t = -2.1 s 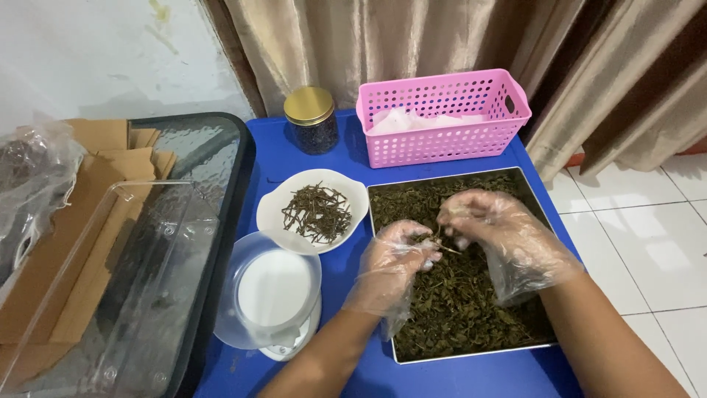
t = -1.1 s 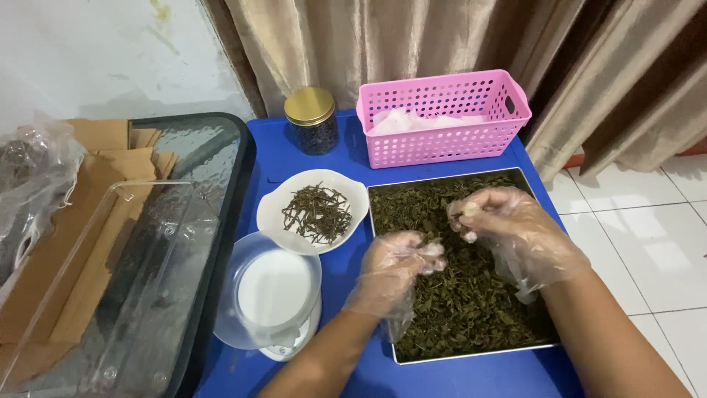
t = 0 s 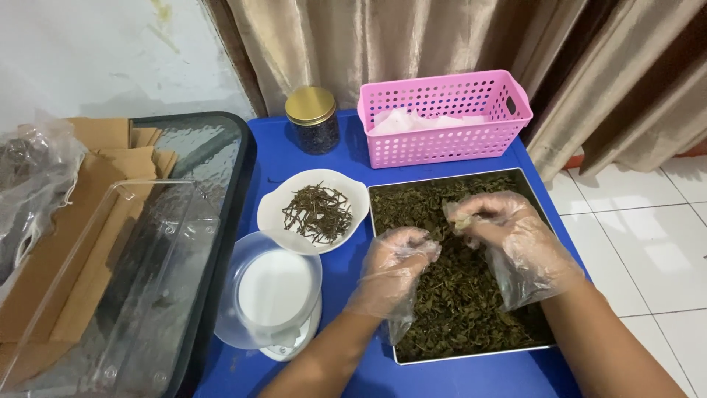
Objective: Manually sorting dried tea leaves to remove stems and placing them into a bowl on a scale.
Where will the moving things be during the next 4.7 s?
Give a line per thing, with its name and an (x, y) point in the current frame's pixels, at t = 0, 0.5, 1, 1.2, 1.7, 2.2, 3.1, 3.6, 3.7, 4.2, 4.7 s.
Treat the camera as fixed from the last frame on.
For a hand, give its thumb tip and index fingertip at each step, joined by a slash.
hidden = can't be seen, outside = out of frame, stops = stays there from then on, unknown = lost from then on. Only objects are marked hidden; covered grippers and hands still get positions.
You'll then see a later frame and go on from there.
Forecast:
dried tea stem with leaves: (455, 228) (404, 220) hidden hidden hidden hidden hidden hidden hidden hidden hidden
left hand: (440, 247)/(429, 229) (454, 289)/(453, 274) (422, 292)/(449, 274) (419, 263)/(446, 254) (467, 294)/(452, 245) (426, 283)/(442, 261) (472, 317)/(472, 266) (471, 330)/(474, 286) (471, 333)/(473, 292) (475, 335)/(469, 299) (475, 337)/(476, 304)
right hand: (457, 225)/(452, 221) (402, 210)/(399, 211) (353, 153)/(358, 171) (433, 230)/(441, 243) (473, 269)/(463, 238) (525, 237)/(519, 239) (484, 258)/(465, 231) (515, 223)/(494, 212) (474, 232)/(478, 228) (498, 233)/(480, 226) (464, 257)/(432, 238)

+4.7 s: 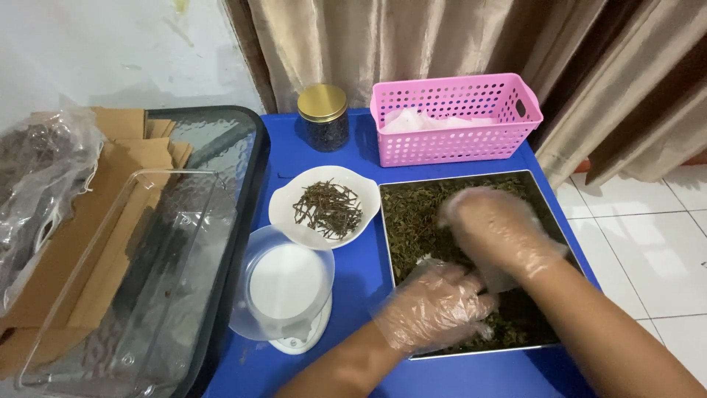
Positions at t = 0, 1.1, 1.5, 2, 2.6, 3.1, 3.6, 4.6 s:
dried tea stem: hidden (457, 235) (455, 241) (452, 237) (448, 233) (443, 237) (458, 206) hidden
left hand: (488, 333)/(488, 301) (462, 249)/(447, 232) (451, 248)/(442, 228) (443, 242)/(437, 226) (442, 242)/(435, 227) (441, 242)/(442, 229) (482, 289)/(469, 273) (471, 295)/(458, 292)
right hand: (480, 254)/(447, 235) (468, 239)/(458, 227) (462, 237)/(456, 230) (468, 219)/(457, 220) (462, 232)/(451, 228) (449, 242)/(440, 237) (458, 212)/(450, 206) (343, 167)/(336, 139)

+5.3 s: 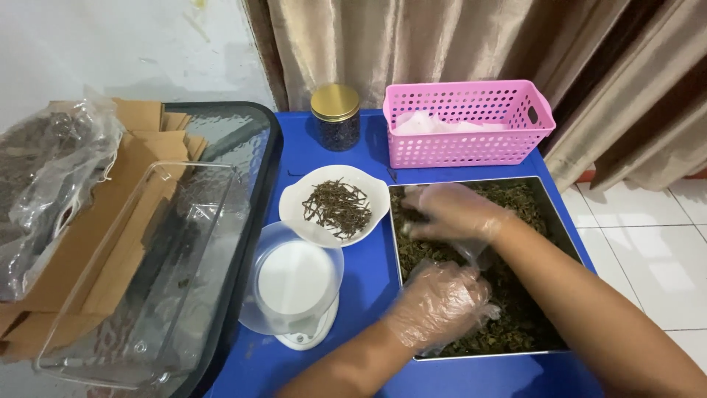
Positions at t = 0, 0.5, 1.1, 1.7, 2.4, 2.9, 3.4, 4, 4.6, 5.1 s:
left hand: (496, 308)/(474, 294) (475, 297)/(470, 273) (504, 311)/(478, 305) (472, 284)/(458, 267) (460, 277)/(464, 256) (443, 272)/(467, 254) (459, 273)/(469, 259) (493, 290)/(477, 254) (468, 275)/(471, 252) (482, 266)/(473, 244)
right hand: (406, 233)/(404, 209) (435, 220)/(443, 234) (411, 258)/(410, 251) (513, 239)/(497, 243) (482, 258)/(467, 249) (509, 228)/(495, 216) (515, 218)/(491, 218) (491, 222)/(482, 221) (492, 270)/(484, 245) (485, 234)/(475, 247)

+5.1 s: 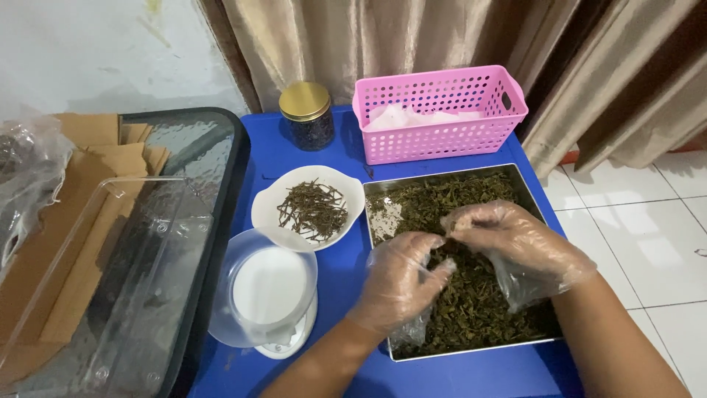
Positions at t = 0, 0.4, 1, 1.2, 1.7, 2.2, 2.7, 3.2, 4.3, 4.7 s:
left hand: (451, 264)/(442, 241) (457, 284)/(454, 260) (427, 269)/(439, 251) (461, 289)/(434, 256) (458, 297)/(451, 300) (424, 264)/(440, 260) (438, 257)/(448, 248) (439, 253)/(443, 254) (456, 301)/(459, 299) (431, 262)/(434, 234)
right hand: (452, 231)/(443, 244) (471, 217)/(474, 220) (465, 268)/(467, 280) (463, 256)/(468, 266) (468, 218)/(466, 209) (475, 209)/(463, 201) (473, 269)/(455, 274) (450, 278)/(457, 284) (466, 217)/(459, 216) (480, 218)/(454, 199)

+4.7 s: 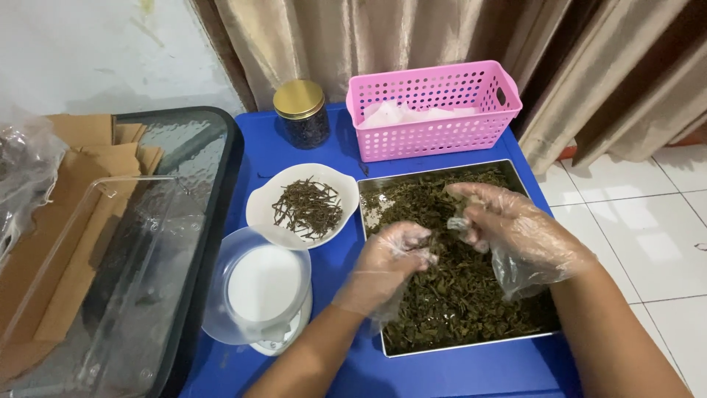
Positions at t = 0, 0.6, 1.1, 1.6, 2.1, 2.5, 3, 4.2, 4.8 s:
dried tea leaf sprig: hidden hidden hidden (479, 259) (429, 235) hidden hidden hidden hidden
thin dried tea stem: hidden hidden hidden hidden hidden hidden hidden (429, 234) (436, 206)
left hand: (424, 258)/(427, 231) (430, 251)/(439, 243) (435, 270)/(440, 253) (438, 269)/(441, 251) (436, 258)/(432, 238) (423, 247)/(417, 218) (411, 241)/(409, 216) (421, 239)/(423, 235) (434, 257)/(428, 248)
right hand: (471, 214)/(446, 196) (501, 201)/(487, 179) (505, 255)/(519, 263) (486, 265)/(497, 274) (426, 243)/(420, 252) (441, 223)/(434, 212) (426, 287)/(432, 278) (441, 235)/(441, 257) (432, 211)/(427, 221)

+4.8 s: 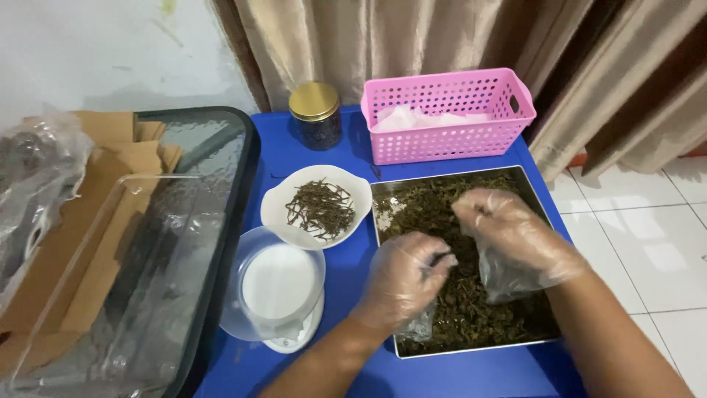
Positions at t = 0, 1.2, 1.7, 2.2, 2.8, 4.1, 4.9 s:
left hand: (451, 258)/(446, 250) (443, 279)/(459, 248) (437, 268)/(455, 257) (447, 268)/(462, 235) (447, 275)/(451, 271) (429, 256)/(447, 233) (461, 268)/(451, 244)
right hand: (450, 213)/(444, 223) (466, 201)/(487, 218) (481, 237)/(471, 245) (475, 243)/(483, 246) (519, 214)/(501, 195) (474, 237)/(465, 229) (458, 252)/(449, 255)

